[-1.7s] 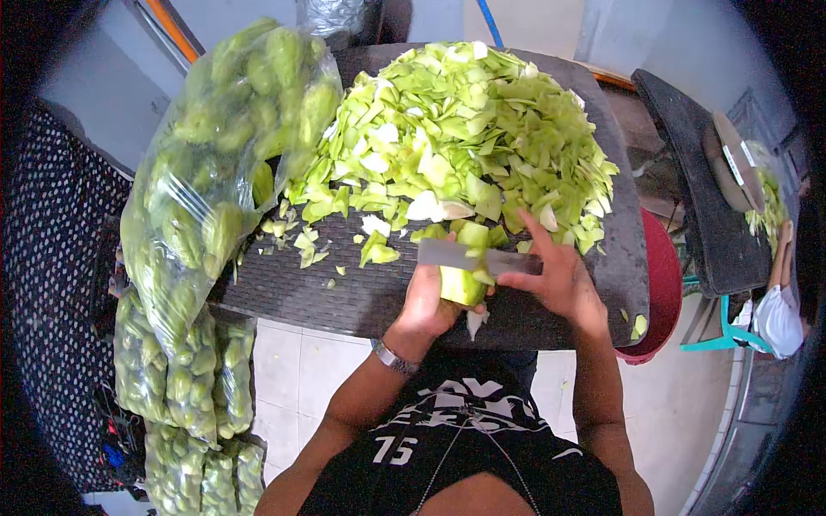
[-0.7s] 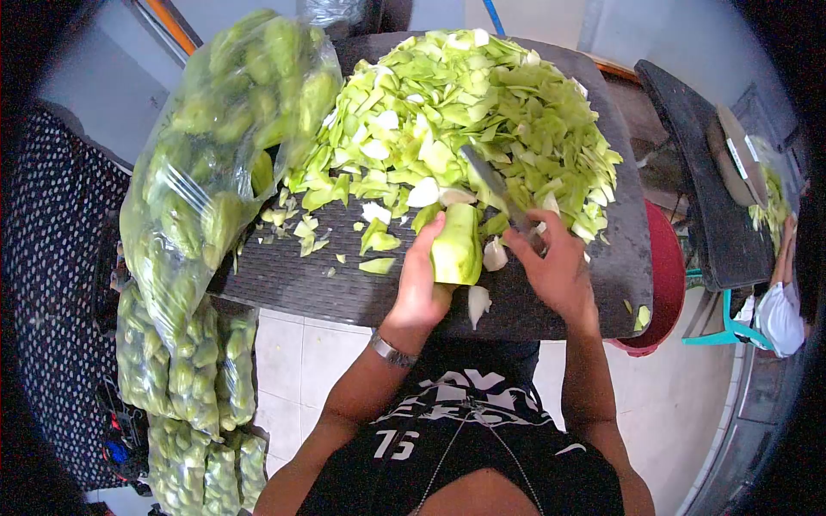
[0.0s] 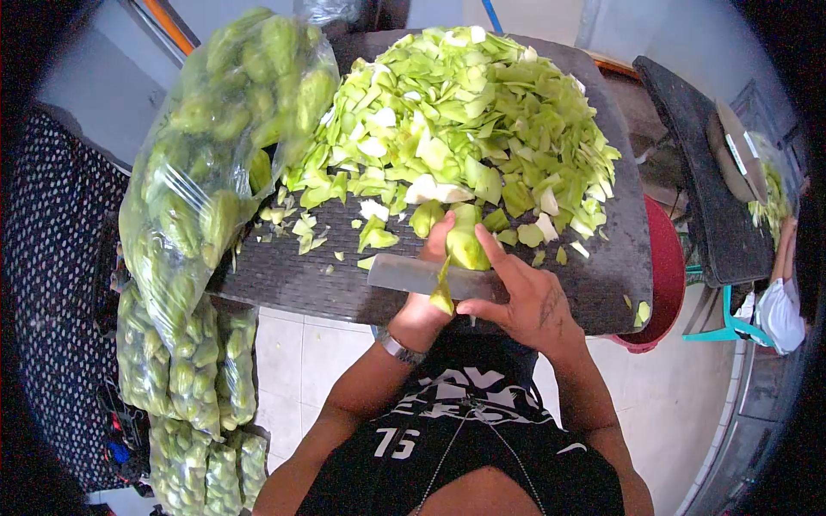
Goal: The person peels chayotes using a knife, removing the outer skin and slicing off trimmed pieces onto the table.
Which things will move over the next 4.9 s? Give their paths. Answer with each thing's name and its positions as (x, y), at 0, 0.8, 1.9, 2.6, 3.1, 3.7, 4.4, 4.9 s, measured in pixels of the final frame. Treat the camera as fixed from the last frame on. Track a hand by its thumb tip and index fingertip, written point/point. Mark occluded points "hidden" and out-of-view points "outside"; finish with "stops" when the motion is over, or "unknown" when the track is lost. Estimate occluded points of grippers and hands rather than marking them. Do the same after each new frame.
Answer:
pale green chayote: (466, 248) (452, 240) (475, 262) (477, 233) (473, 234) (465, 247) (463, 257) (466, 251)
wide-bladed kitchen knife: (436, 279) (522, 206) (501, 211) (450, 268) (443, 273) (497, 212) (480, 229) (460, 244)
left hand: (439, 218)/(475, 220) (432, 209)/(460, 210) (456, 222)/(487, 231) (453, 208)/(486, 212) (448, 208)/(482, 208) (442, 214)/(474, 218) (439, 219)/(466, 220) (434, 223)/(464, 221)
right hand: (462, 312)/(488, 225) (541, 231)/(552, 199) (520, 241)/(551, 187) (474, 301)/(513, 208) (468, 304)/(506, 208) (521, 240)/(552, 187) (504, 253)/(536, 190) (485, 273)/(520, 202)

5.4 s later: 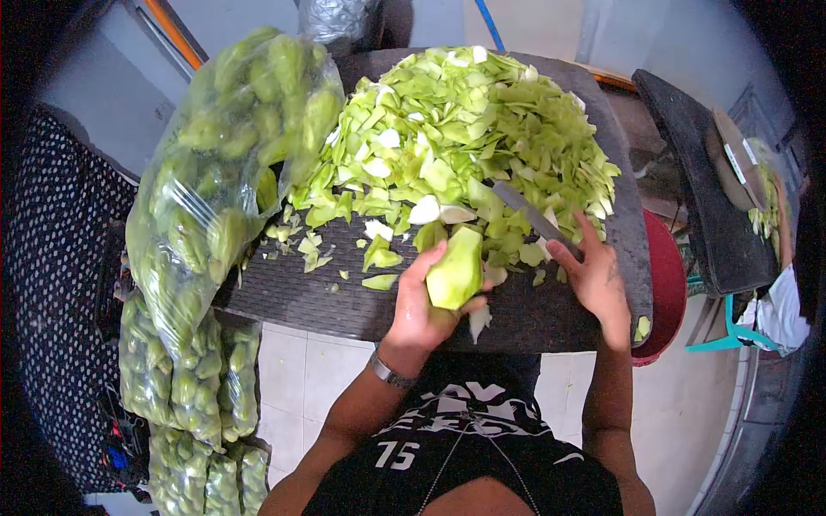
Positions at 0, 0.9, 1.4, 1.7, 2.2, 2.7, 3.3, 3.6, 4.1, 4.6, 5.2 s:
pale green chayote: (456, 268) (468, 256) (456, 260) (465, 268) (480, 253) (463, 264) (465, 278) (462, 268) (471, 272) (478, 256) (475, 257)
wide-bladed kitchen knife: (533, 217) (442, 281) (507, 235) (483, 250) (453, 285) (506, 235) (496, 251) (498, 242) (479, 254) (454, 274) (455, 279)
left hand: (438, 240)/(473, 245) (443, 248)/(458, 231) (435, 229)/(453, 225) (446, 228)/(470, 230) (456, 237)/(484, 232) (446, 234)/(473, 237) (446, 242)/(472, 247) (440, 235)/(468, 237) (450, 242)/(479, 243) (451, 239)/(474, 236) (439, 243)/(462, 236)
right hand: (555, 248)/(579, 214) (463, 314)/(507, 239) (526, 266)/(556, 225) (505, 281)/(534, 236) (476, 313)/(513, 235) (524, 268)/(552, 234) (516, 277)/(544, 226) (518, 275)/(546, 234) (501, 285)/(535, 228) (482, 302)/(518, 235) (481, 306)/(517, 241)

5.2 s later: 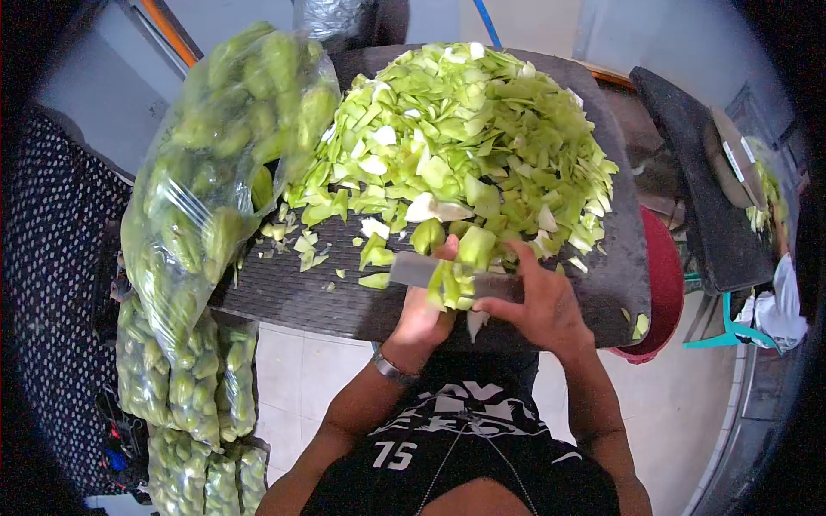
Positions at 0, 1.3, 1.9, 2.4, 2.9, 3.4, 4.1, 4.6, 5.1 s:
pale green chayote: (472, 255) (464, 280) (455, 266) (466, 251) (472, 252) (467, 283) (465, 257) (465, 255) (471, 257)
wide-bladed kitchen knife: (453, 277) (501, 253) (475, 256) (446, 273) (452, 273) (476, 251) (442, 288) (446, 284) (445, 294)
left hand: (436, 241)/(459, 234) (448, 247)/(478, 252) (432, 230)/(458, 230) (432, 240)/(459, 229) (438, 247)/(471, 234) (447, 249)/(479, 247) (452, 258)/(462, 226) (441, 242)/(464, 230) (451, 240)/(477, 237)
right hand: (479, 305)/(515, 239) (531, 265)/(559, 220) (493, 290)/(520, 254) (469, 300)/(507, 238) (477, 302)/(512, 244) (502, 274)/(535, 226) (463, 322)/(504, 255) (471, 303)/(508, 244) (472, 318)/(507, 256)

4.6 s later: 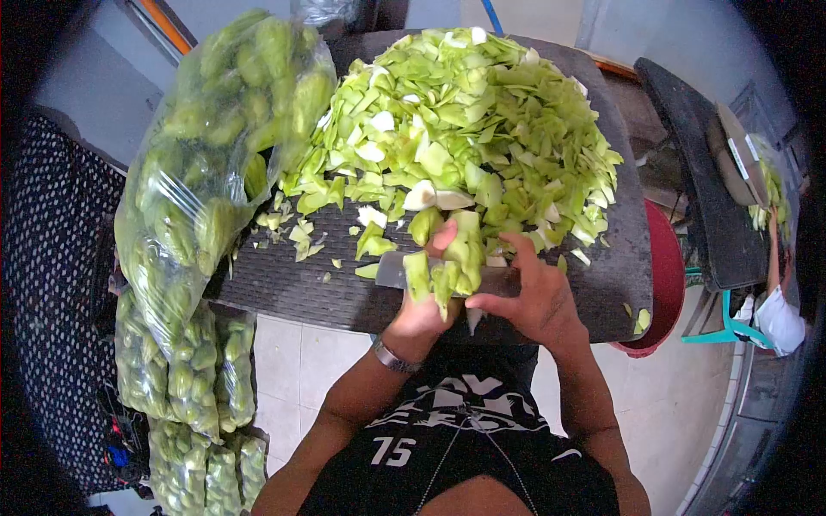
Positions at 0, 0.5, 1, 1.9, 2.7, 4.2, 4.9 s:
pale green chayote: (465, 245) (472, 248) (472, 257) (457, 275) (465, 245) (473, 237) (469, 237)
wide-bladed kitchen knife: (445, 276) (444, 286) (458, 274) (494, 243) (443, 280) (448, 277) (451, 259)
left hand: (441, 232)/(464, 219) (451, 230)/(478, 227) (442, 242)/(477, 233) (437, 231)/(465, 238) (466, 263)/(457, 223) (467, 255)/(468, 216) (444, 223)/(467, 209)
right hand: (471, 296)/(510, 235) (472, 313)/(509, 248) (491, 294)/(527, 240) (518, 269)/(554, 231) (468, 313)/(513, 254) (474, 308)/(512, 252) (474, 291)/(513, 242)

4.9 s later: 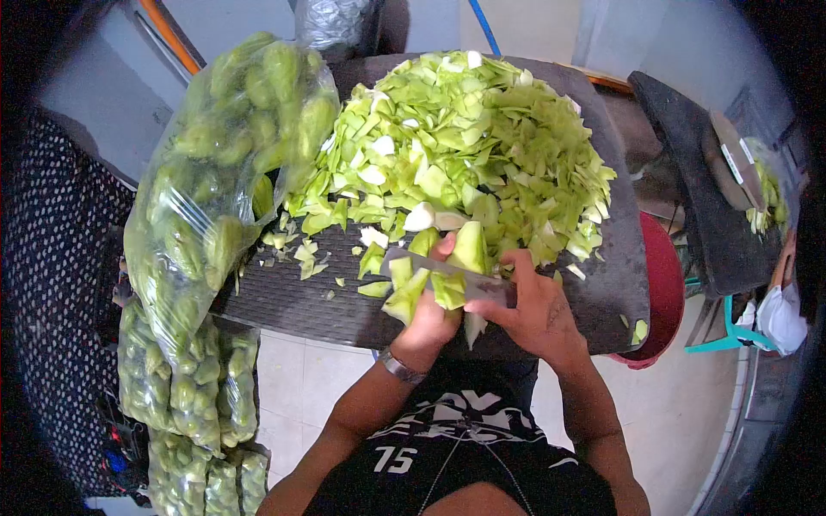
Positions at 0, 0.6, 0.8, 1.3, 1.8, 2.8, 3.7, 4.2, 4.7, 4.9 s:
pale green chayote: (466, 255) (458, 269) (465, 256) (465, 259) (464, 260) (436, 219) (433, 245) (479, 284) (479, 286) (414, 243)
wide-bladed kitchen knife: (448, 276) (493, 243) (443, 291) (456, 281) (464, 272) (516, 240) (542, 222) (522, 237) (512, 251) (527, 251)
left hand: (441, 243)/(464, 229) (445, 247)/(466, 240) (438, 244)/(469, 244) (429, 261)/(445, 242) (435, 254)/(455, 239) (452, 223)/(422, 186) (438, 270)/(432, 185) (470, 311)/(489, 228) (476, 309)/(495, 231) (432, 255)/(407, 203)
right hand: (470, 306)/(508, 259) (511, 271)/(541, 249) (464, 323)/(503, 275) (483, 305)/(519, 258) (487, 299)/(519, 265) (532, 273)/(562, 255) (555, 265)/(585, 245) (542, 276)/(576, 238) (536, 289)/(567, 247) (545, 289)/(577, 251)

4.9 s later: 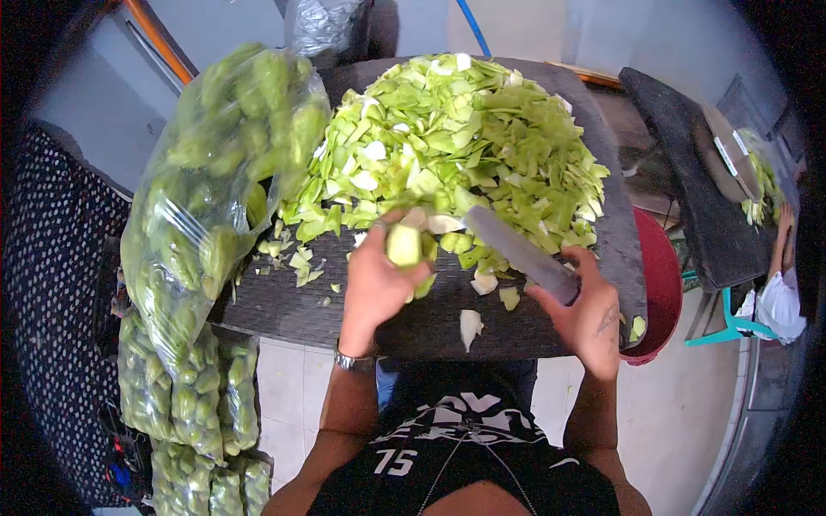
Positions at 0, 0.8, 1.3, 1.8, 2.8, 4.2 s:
pale green chayote: (407, 248) (438, 271) (457, 267) (464, 253) (470, 264) (467, 244)
wide-bladed kitchen knife: (520, 252) (504, 202) (453, 250) (450, 283) (445, 277) (446, 239)
left hand: (425, 259)/(398, 208) (420, 228)/(438, 232) (437, 232)/(461, 224) (442, 220)/(462, 219) (448, 230)/(466, 220) (482, 235)/(465, 216)
right hand: (539, 289)/(570, 250) (499, 251)/(521, 243) (468, 298)/(486, 239) (473, 321)/(499, 245) (477, 309)/(490, 232) (490, 286)/(505, 226)

